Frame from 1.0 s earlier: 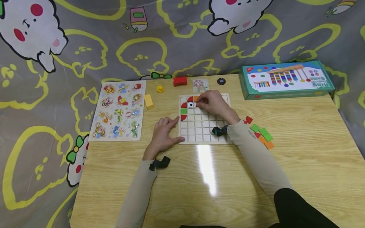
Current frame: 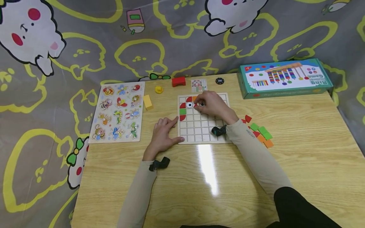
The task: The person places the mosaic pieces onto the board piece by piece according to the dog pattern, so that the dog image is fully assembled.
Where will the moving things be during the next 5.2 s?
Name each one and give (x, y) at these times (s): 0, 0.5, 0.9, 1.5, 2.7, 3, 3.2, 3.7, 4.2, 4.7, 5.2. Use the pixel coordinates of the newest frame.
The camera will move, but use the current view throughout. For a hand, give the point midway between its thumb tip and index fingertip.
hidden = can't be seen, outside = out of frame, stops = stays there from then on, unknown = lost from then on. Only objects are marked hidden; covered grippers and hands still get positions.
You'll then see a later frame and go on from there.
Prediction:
red quarter-circle tile: (248, 118) (248, 119) (248, 119) (224, 107) (204, 110) stops
red quarter-circle tile: (244, 121) (244, 121) (244, 121) (244, 121) (244, 121) (244, 121) (244, 121) (244, 121) (242, 121) (243, 118) (216, 113)
right hand: (201, 106) (248, 113) (253, 121) (232, 108) (211, 110) (210, 111) (212, 109) (246, 119) (247, 121) (248, 117) (222, 112)

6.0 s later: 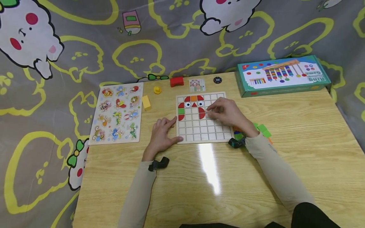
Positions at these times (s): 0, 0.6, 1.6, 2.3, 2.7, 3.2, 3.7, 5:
red quarter-circle tile: hidden (248, 125) (205, 108) (188, 111) stops
red quarter-circle tile: (252, 132) (252, 132) (252, 132) (252, 132) (252, 132) (252, 132) (252, 132) (205, 113)
right hand: (214, 113) (253, 127) (211, 105) (193, 109) (194, 110) (219, 113) (256, 131) (210, 115)

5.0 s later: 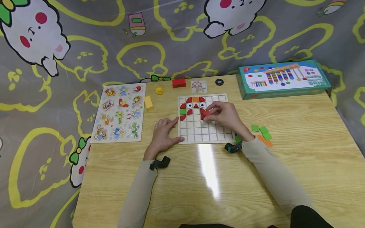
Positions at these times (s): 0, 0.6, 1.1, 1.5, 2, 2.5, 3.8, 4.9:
red quarter-circle tile: (206, 114) (190, 117) stops
orange square tile: (243, 130) (243, 130) (243, 130) (243, 130) (243, 130) (243, 125) (198, 117) (197, 117)
right hand: (211, 115) (194, 119) (197, 118) (202, 117) (247, 127) (246, 124) (202, 119) (259, 126)

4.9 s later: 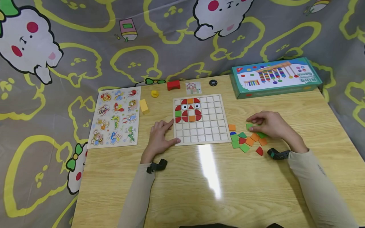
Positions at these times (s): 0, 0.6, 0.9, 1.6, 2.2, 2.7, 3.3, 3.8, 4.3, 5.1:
green square tile: (250, 126) (249, 119) (237, 116) (195, 125) stops
green square tile: (257, 127) (257, 127) (257, 127) (257, 127) (257, 127) (257, 127) (258, 126) (255, 124) (222, 117) (194, 132)
right hand: (253, 125) (253, 120) (239, 115) (200, 126) (199, 126) (204, 123) (261, 125) (257, 122) (226, 118) (200, 132)

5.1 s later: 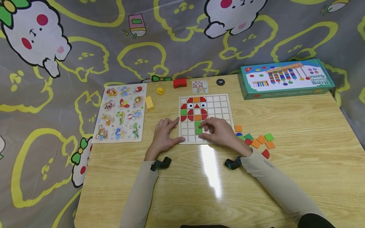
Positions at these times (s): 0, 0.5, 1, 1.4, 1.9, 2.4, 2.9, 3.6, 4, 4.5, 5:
green square tile: (241, 140) (241, 140) (241, 140) (242, 139) (241, 140) (242, 142) (222, 130) (199, 138) stops
right hand: (205, 132) (208, 130) (247, 136) (247, 139) (247, 142) (247, 142) (227, 131) (204, 139) (206, 139) (244, 146) (247, 145)

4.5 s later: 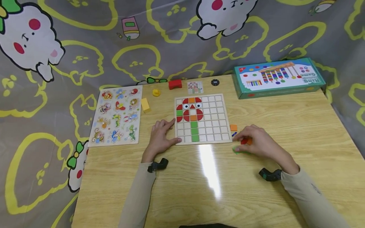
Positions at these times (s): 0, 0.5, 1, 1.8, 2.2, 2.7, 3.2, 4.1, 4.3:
green square tile: (237, 150) (237, 143) (238, 140) (223, 123) (239, 143) (237, 144) (237, 144) (237, 144) hidden
orange square tile: (233, 127) (233, 127) (233, 127) (233, 127) (233, 127) (233, 127) (231, 120) (202, 124) (201, 124)
right hand: (239, 145) (242, 144) (244, 141) (230, 124) (242, 142) (239, 125) (235, 119) (207, 124) (206, 124)

